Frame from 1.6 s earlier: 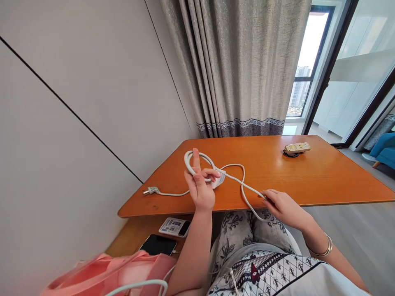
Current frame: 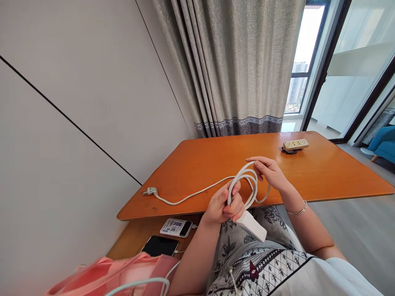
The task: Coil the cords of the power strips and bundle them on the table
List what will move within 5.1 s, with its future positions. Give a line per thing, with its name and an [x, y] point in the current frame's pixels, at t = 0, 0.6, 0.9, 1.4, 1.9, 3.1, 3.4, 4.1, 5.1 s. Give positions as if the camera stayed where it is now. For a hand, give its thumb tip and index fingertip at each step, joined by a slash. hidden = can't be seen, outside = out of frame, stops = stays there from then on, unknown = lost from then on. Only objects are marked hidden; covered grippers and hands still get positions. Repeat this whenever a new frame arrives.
white power strip with blue sockets and cord: [249, 224] [239, 202] [237, 194] [230, 174] [231, 175] [249, 214] [249, 210] [232, 189] [249, 213]
left hand: [225, 190]/[232, 197] [187, 167]/[193, 175] [195, 169]/[204, 177] [233, 188]/[235, 185] [239, 186]/[237, 188] [219, 177]/[226, 186] [223, 178]/[230, 192] [178, 169]/[194, 175] [234, 188]/[245, 201]
right hand: [252, 162]/[244, 161] [262, 182]/[253, 171] [258, 193]/[247, 180] [247, 216]/[235, 211] [259, 210]/[249, 198] [256, 177]/[245, 177] [260, 172]/[252, 166] [262, 187]/[256, 180] [244, 192]/[239, 168]

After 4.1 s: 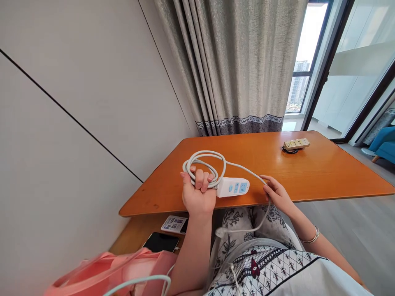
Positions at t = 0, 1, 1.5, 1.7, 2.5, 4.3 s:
white power strip with blue sockets and cord: [233, 187] [250, 210] [249, 222] [251, 222] [254, 215] [242, 177]
left hand: [180, 167]/[196, 173] [236, 185]/[246, 199] [233, 180]/[240, 191] [237, 183]/[243, 191] [230, 176]/[232, 187] [242, 184]/[244, 181]
right hand: [263, 186]/[257, 179] [246, 190]/[240, 166] [249, 178]/[241, 171] [253, 175]/[251, 180] [257, 166]/[246, 167] [243, 203]/[236, 195]

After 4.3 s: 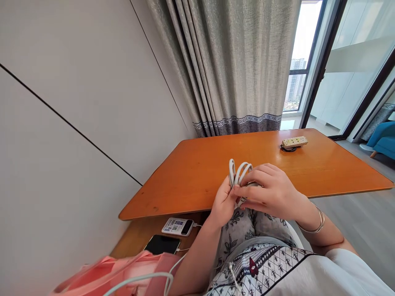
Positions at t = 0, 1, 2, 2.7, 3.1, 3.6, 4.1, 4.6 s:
white power strip with blue sockets and cord: [239, 177] [246, 186] [249, 189] [252, 203] [247, 205] [241, 195] [254, 182] [251, 175]
left hand: [239, 183]/[242, 181] [243, 199]/[246, 185] [246, 191]/[246, 182] [233, 172]/[239, 185] [240, 176]/[248, 174] [207, 165]/[217, 167] [221, 165]/[227, 169] [231, 167]/[241, 170]
right hand: [240, 202]/[233, 194] [257, 204]/[244, 152] [239, 183]/[242, 172] [268, 164]/[253, 169] [269, 157]/[259, 172] [245, 211]/[239, 192] [260, 191]/[262, 174] [256, 168]/[245, 159]

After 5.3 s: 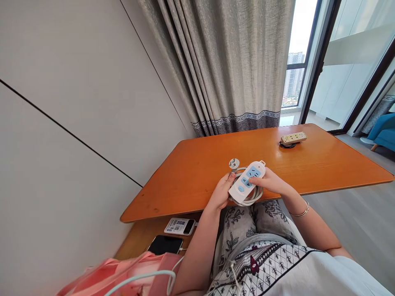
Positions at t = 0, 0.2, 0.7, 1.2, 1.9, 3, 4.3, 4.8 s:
white power strip with blue sockets and cord: [247, 182] [250, 175] [259, 165] [260, 167] [261, 167] [307, 154] [305, 158] [304, 158]
left hand: [236, 172]/[242, 172] [237, 169]/[244, 170] [251, 179]/[247, 168] [245, 175]/[245, 171] [251, 180]/[243, 168] [245, 180]/[243, 177] [246, 181]/[246, 181] [246, 181]/[247, 181]
right hand: [247, 180]/[241, 175] [251, 168]/[247, 175] [266, 159]/[259, 164] [264, 164]/[258, 166] [266, 166]/[260, 165] [307, 152]/[309, 153] [301, 160]/[310, 152] [297, 162]/[305, 153]

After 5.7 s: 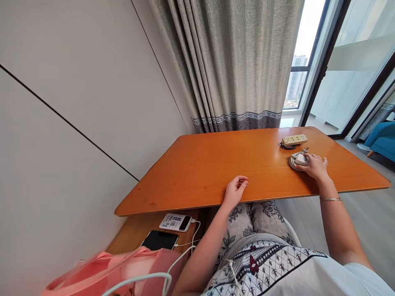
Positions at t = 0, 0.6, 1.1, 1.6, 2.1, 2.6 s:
white power strip with blue sockets and cord: [302, 160] [301, 160] [310, 163] stops
left hand: [247, 181]/[247, 180] [247, 181]/[247, 180] [248, 181]/[248, 180] [241, 181]/[238, 174] stops
right hand: [295, 164]/[301, 156] [293, 163]/[299, 153] [260, 183]/[263, 172] stops

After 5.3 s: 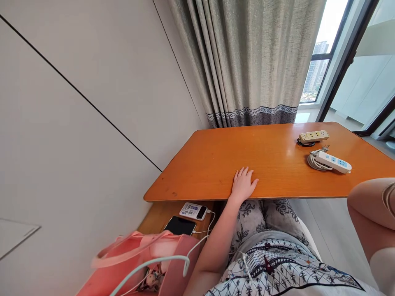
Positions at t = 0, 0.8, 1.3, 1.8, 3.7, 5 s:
white power strip with blue sockets and cord: [331, 162] [331, 162] [331, 162] [330, 161] [326, 155] [341, 151]
left hand: [258, 179]/[254, 171] [259, 179]/[255, 170] [259, 179]/[255, 171] [258, 179]/[255, 171] [221, 162]/[224, 165] [239, 160]/[237, 159]

